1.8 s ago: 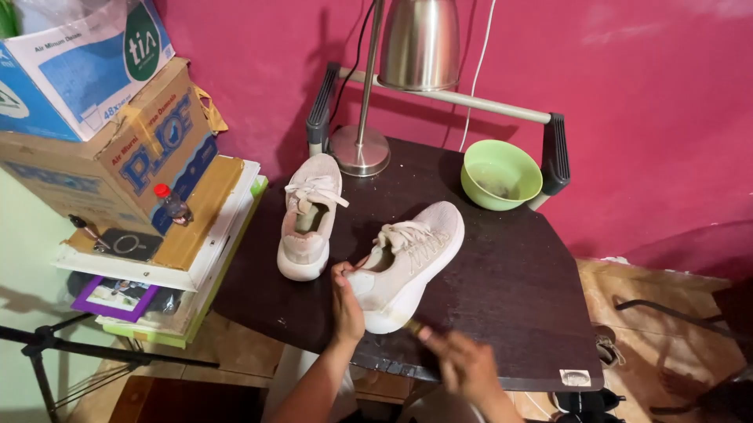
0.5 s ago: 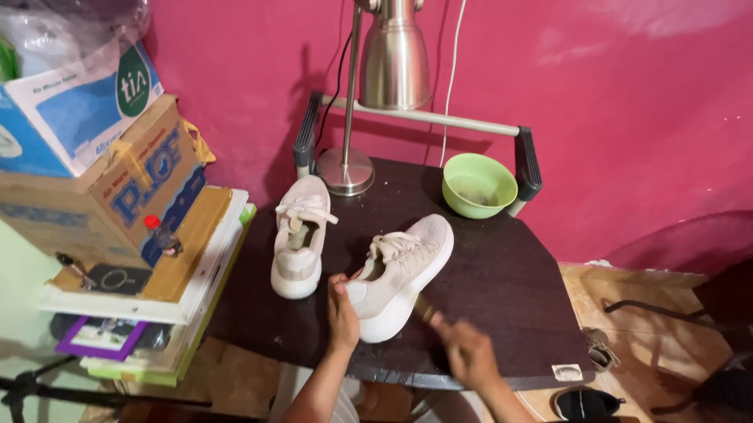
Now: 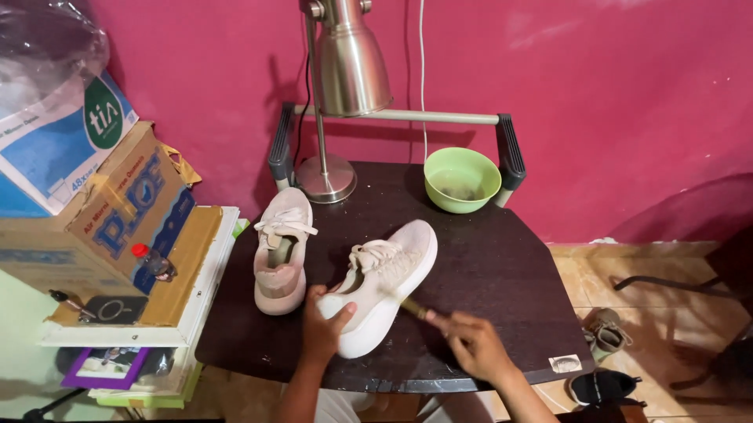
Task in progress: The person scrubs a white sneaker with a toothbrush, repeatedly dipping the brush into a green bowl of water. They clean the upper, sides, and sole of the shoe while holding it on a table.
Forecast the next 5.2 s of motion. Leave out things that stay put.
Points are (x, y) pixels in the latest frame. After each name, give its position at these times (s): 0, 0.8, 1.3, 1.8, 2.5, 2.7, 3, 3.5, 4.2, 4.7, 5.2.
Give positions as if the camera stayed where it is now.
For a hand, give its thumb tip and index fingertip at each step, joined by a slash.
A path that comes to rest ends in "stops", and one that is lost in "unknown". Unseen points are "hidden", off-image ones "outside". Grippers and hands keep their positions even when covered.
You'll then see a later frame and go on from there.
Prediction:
white sneaker: (381, 286) (357, 307) (361, 309) (363, 312) (386, 299) (382, 298) (389, 303) (401, 319) (389, 280) stops
yellow toothbrush: (421, 313) (458, 280) (449, 292) (457, 282) (447, 268) (447, 267) (497, 194) (475, 183) (445, 288) (400, 351) (443, 324)
left hand: (352, 306)/(330, 292) (312, 319)/(294, 304) (319, 325)/(297, 308) (324, 332)/(300, 317) (361, 367)/(358, 351) (368, 369)/(372, 351) (383, 358)/(397, 357) (353, 373)/(374, 353) (363, 336)/(358, 289) (359, 337)/(357, 293) (349, 335)/(361, 287)
right hand: (447, 331)/(428, 319) (483, 308)/(468, 285) (473, 310)/(452, 292) (482, 307)/(467, 288) (471, 295)/(450, 270) (475, 294)/(451, 272) (510, 219)/(501, 196) (487, 189)/(480, 178) (479, 317)/(464, 304) (442, 369)/(420, 356) (473, 351)/(454, 325)

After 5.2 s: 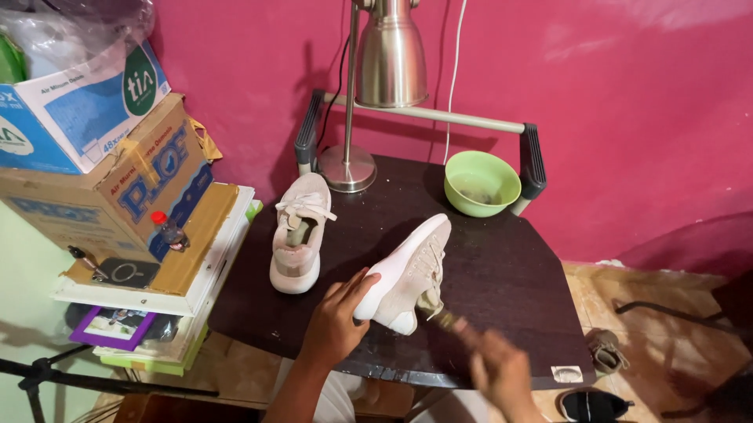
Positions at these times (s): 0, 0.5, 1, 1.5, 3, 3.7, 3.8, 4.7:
white sneaker: (406, 276) (406, 276) (404, 280) (408, 279) (404, 270) (406, 270) (407, 269) (389, 269)
yellow toothbrush: (451, 322) (449, 319) (422, 336) (486, 305) (408, 340) (468, 320) (459, 326) (452, 302)
left hand: (359, 321)/(378, 276) (357, 320)/(377, 276) (356, 325)/(373, 284) (342, 323)/(401, 299) (351, 323)/(370, 276) (391, 321)/(379, 267) (395, 320)/(378, 266) (397, 310)/(361, 263)
right hand: (477, 352)/(462, 324) (470, 349)/(459, 323) (455, 363)/(442, 342) (497, 341)/(497, 323) (447, 369)/(432, 346) (495, 359)/(486, 333) (488, 364)/(481, 344) (472, 337)/(465, 321)

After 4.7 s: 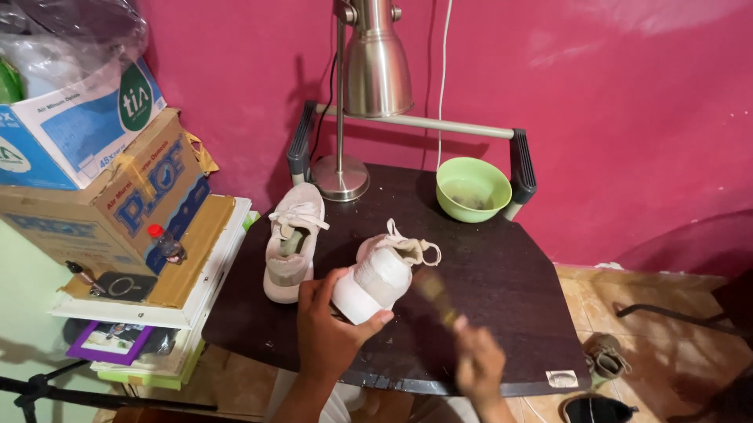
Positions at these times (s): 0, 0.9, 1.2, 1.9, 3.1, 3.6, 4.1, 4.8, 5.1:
white sneaker: (379, 276) (414, 279) (416, 281) (376, 260) (377, 273) (380, 274) (374, 277) stops
yellow toothbrush: (445, 308) (502, 317) (515, 311) (461, 304) (395, 331) (384, 346) (506, 196) (501, 189) (498, 203)
left hand: (388, 317)/(351, 272) (429, 331)/(401, 293) (435, 332)/(406, 297) (394, 297)/(350, 244) (341, 302)/(323, 278) (347, 299)/(324, 280) (344, 304)/(321, 283) stops
right hand: (465, 343)/(458, 326) (521, 361)/(516, 341) (533, 357)/(536, 338) (472, 348)/(475, 325) (423, 358)/(412, 340) (418, 376)/(405, 353) (524, 217)/(514, 203) (521, 198)/(509, 198) (517, 217)/(510, 218)

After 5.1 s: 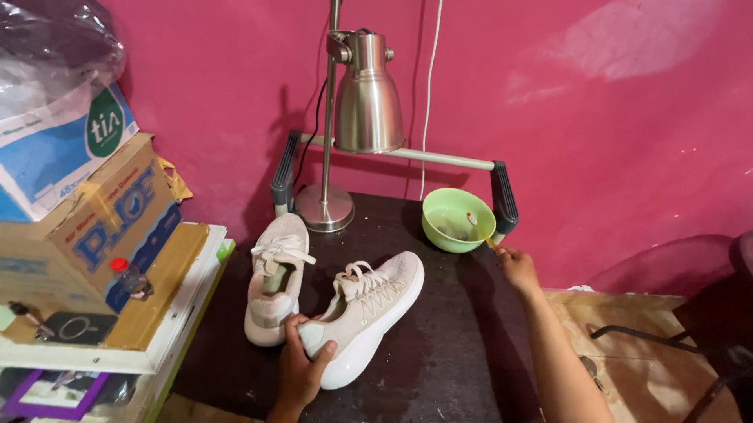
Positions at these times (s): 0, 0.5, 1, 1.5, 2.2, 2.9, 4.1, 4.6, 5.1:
white sneaker: (365, 317) (364, 318) (365, 316) (365, 315) (342, 347) (341, 346) (376, 349) (412, 361) (419, 359)
yellow toothbrush: (484, 235) (488, 236) (405, 368) (403, 358) (397, 376) (442, 322) (486, 343) (487, 395) (485, 404)
left hand: (332, 343)/(309, 322) (327, 343)/(307, 323) (325, 340)/(308, 322) (324, 339)/(308, 322) (290, 361)/(277, 337) (288, 361)/(278, 340) (346, 380)/(338, 337) (404, 369)/(388, 334) (415, 365)/(399, 333)
right hand: (502, 249)/(495, 250) (502, 255)/(498, 242) (418, 384)/(430, 417) (433, 405)/(415, 368) (449, 391)/(429, 374) (470, 357)/(457, 336) (496, 395)/(499, 371) outside/(519, 406) outside/(520, 417)

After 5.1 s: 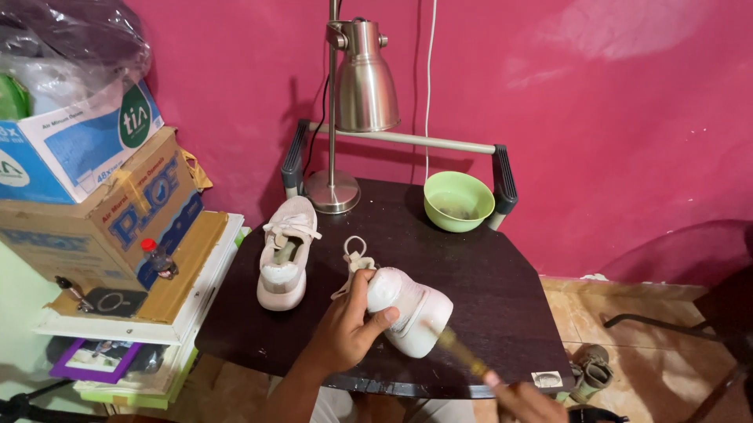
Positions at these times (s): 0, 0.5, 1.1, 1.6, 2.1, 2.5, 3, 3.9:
white sneaker: (400, 308) (410, 312) (424, 289) (422, 275) (409, 262) (398, 259) (391, 252) (394, 254)
yellow toothbrush: (465, 355) (471, 352) (460, 350) (493, 291) (480, 268) (472, 258) (441, 280) (432, 314)
left hand: (395, 310)/(384, 287) (405, 310)/(393, 282) (427, 268)/(408, 253) (434, 239)/(408, 241) (414, 213)/(392, 207) (397, 203)/(373, 196) (385, 194)/(368, 195) (389, 193)/(370, 195)
right hand: (505, 390)/(495, 365) (541, 400)/(508, 376) (520, 404)/(503, 357) (536, 332)/(515, 309) (520, 305)/(493, 285) (507, 299)/(486, 282) (487, 320)/(450, 295) (469, 356)/(445, 329)

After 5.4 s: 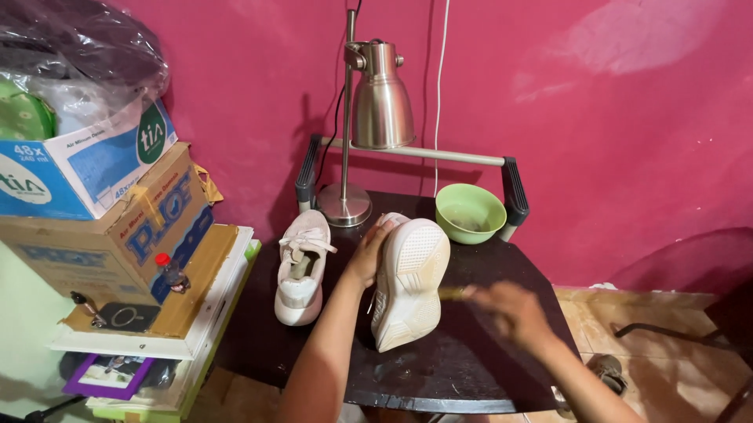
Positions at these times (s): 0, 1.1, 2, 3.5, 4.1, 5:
white sneaker: (408, 282) (400, 281) (378, 275) (369, 280) (382, 277) (388, 278)
yellow toothbrush: (459, 294) (448, 326) (445, 305) (446, 300) (395, 365) (460, 342)
left hand: (389, 224)/(395, 215) (373, 218)/(388, 216) (337, 219)/(353, 215) (321, 230)/(333, 223) (339, 225)/(345, 218) (349, 226)/(355, 218)
right hand: (497, 302)/(469, 292) (494, 326)/(467, 310) (461, 342)/(459, 316) (459, 343)/(458, 315) (438, 393)/(421, 361) (479, 382)/(467, 356)

